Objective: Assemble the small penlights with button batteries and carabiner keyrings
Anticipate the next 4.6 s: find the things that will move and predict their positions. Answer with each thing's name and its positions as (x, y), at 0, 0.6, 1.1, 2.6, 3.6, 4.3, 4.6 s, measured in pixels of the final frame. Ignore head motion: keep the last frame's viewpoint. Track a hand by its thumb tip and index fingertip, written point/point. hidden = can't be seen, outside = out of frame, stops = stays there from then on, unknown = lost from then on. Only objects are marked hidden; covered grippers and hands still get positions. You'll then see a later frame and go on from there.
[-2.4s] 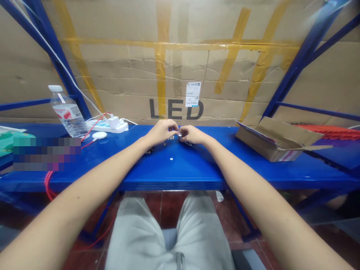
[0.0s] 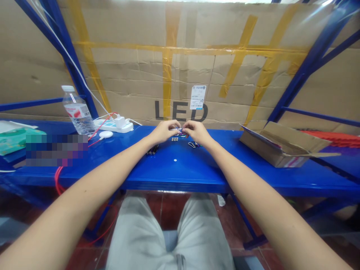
carabiner keyring: (192, 145) (192, 145) (192, 145) (190, 143) (185, 134) stops
right hand: (183, 130)/(183, 130) (185, 133)/(187, 138) (184, 135)/(190, 140) (190, 149)/(190, 146) (182, 132)/(182, 132) (183, 129)/(187, 132) (184, 131)/(187, 132)

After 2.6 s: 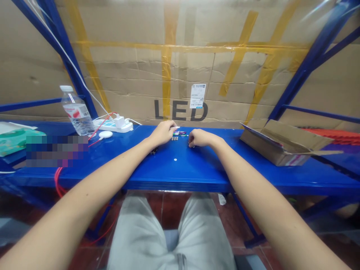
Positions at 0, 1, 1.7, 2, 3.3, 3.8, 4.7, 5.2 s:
carabiner keyring: (190, 143) (185, 133) (185, 132) (186, 132) (184, 132) hidden hidden hidden
left hand: (176, 128)/(177, 130) (182, 132)/(180, 134) (182, 130)/(179, 132) (181, 130)/(180, 126) (180, 129)/(182, 122) (172, 110)/(181, 115) (165, 107)/(179, 117) (161, 106)/(178, 116)
right hand: (190, 148)/(190, 145) (182, 131)/(182, 131) (183, 128)/(187, 131) (184, 130)/(187, 131) (181, 127)/(180, 131) (183, 130)/(186, 135) (179, 131)/(181, 137) (179, 131)/(179, 137)

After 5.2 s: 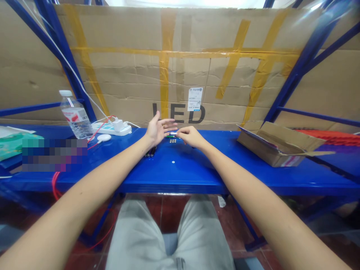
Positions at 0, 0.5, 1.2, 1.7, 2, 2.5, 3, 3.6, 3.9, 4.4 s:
silver penlight: (174, 133) (174, 133) (174, 134) (174, 134) (175, 132) (175, 132) (175, 132) (174, 124) (174, 127) (172, 132)
carabiner keyring: hidden hidden hidden hidden hidden hidden hidden (183, 125) (182, 128) (180, 134)
left hand: (158, 110)/(176, 119) (159, 110)/(175, 119) (158, 109)/(176, 119) (159, 109)/(176, 119) (159, 109)/(176, 119) (159, 110)/(176, 119) (159, 109)/(176, 119) (172, 126)/(172, 126) (169, 127)/(170, 129) (168, 132)/(171, 132)
right hand: (177, 134)/(177, 139) (177, 134)/(177, 139) (176, 134)/(179, 140) (177, 133)/(179, 138) (177, 132)/(179, 137) (178, 131)/(179, 137) (178, 132)/(179, 137) (182, 127)/(178, 123) (181, 128)/(180, 128) (181, 131)/(178, 131)

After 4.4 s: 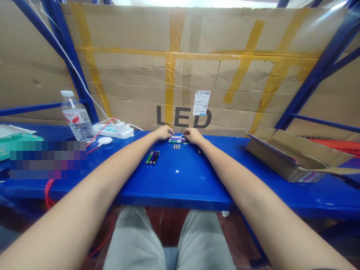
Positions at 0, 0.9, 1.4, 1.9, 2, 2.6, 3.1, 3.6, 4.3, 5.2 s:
black penlight: (156, 157) (156, 157) (156, 157) (156, 157) (156, 157) (156, 157) (157, 157) (169, 158) (169, 158) (183, 138)
left hand: (172, 136)/(175, 136) (171, 135)/(176, 137) (169, 136)/(176, 137) (168, 135)/(175, 136) (167, 134)/(172, 134) (158, 150)/(161, 151) (162, 150)/(162, 151) (167, 150)/(168, 152) (172, 152)/(167, 153) (176, 134)/(175, 138)
right hand: (186, 136)/(183, 135) (186, 137)/(182, 138) (189, 138)/(181, 138) (190, 137)/(182, 136) (191, 135)/(184, 134) (172, 152)/(159, 155) (167, 160)/(155, 159) (187, 138)/(181, 140) (186, 145)/(182, 147) (180, 142)/(181, 140)

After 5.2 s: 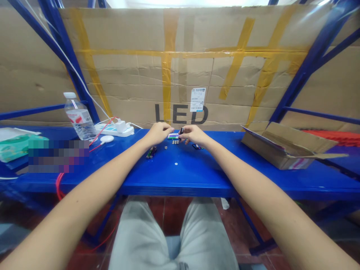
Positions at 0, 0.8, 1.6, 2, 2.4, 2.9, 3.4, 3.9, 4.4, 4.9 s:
button battery: (173, 143) (170, 141) (179, 135) hidden hidden hidden hidden hidden hidden hidden
left hand: (174, 130)/(173, 134) (168, 144)/(170, 146) (179, 134)/(180, 135) (181, 135)/(182, 137) (172, 136)/(175, 137) (179, 138)/(181, 137) (180, 138)/(180, 136) (184, 137)/(185, 134) (184, 141)/(184, 135) (185, 143)/(177, 134)
right hand: (178, 138)/(179, 136) (183, 144)/(176, 143) (182, 139)/(179, 139) (181, 138)/(178, 137) (185, 138)/(179, 137) (184, 136)/(178, 137) (185, 131)/(180, 133) (183, 128)/(186, 129) (182, 126)/(186, 129) (179, 129)/(183, 133)

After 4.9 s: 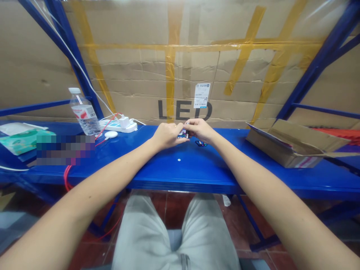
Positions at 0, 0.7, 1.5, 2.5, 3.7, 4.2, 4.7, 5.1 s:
black penlight: (185, 130) (188, 129) (187, 129) (186, 133) (187, 139) stops
left hand: (188, 139)/(180, 130) (186, 133)/(184, 129) (185, 130)/(185, 130) (176, 133)/(179, 135) (174, 141)/(175, 141) (186, 137)/(188, 138) (172, 132)/(179, 134) (169, 136)/(174, 139)
right hand: (182, 125)/(186, 129) (184, 120)/(193, 126) (186, 127)/(189, 127) (189, 137)/(184, 136) (189, 143)/(184, 144) stops

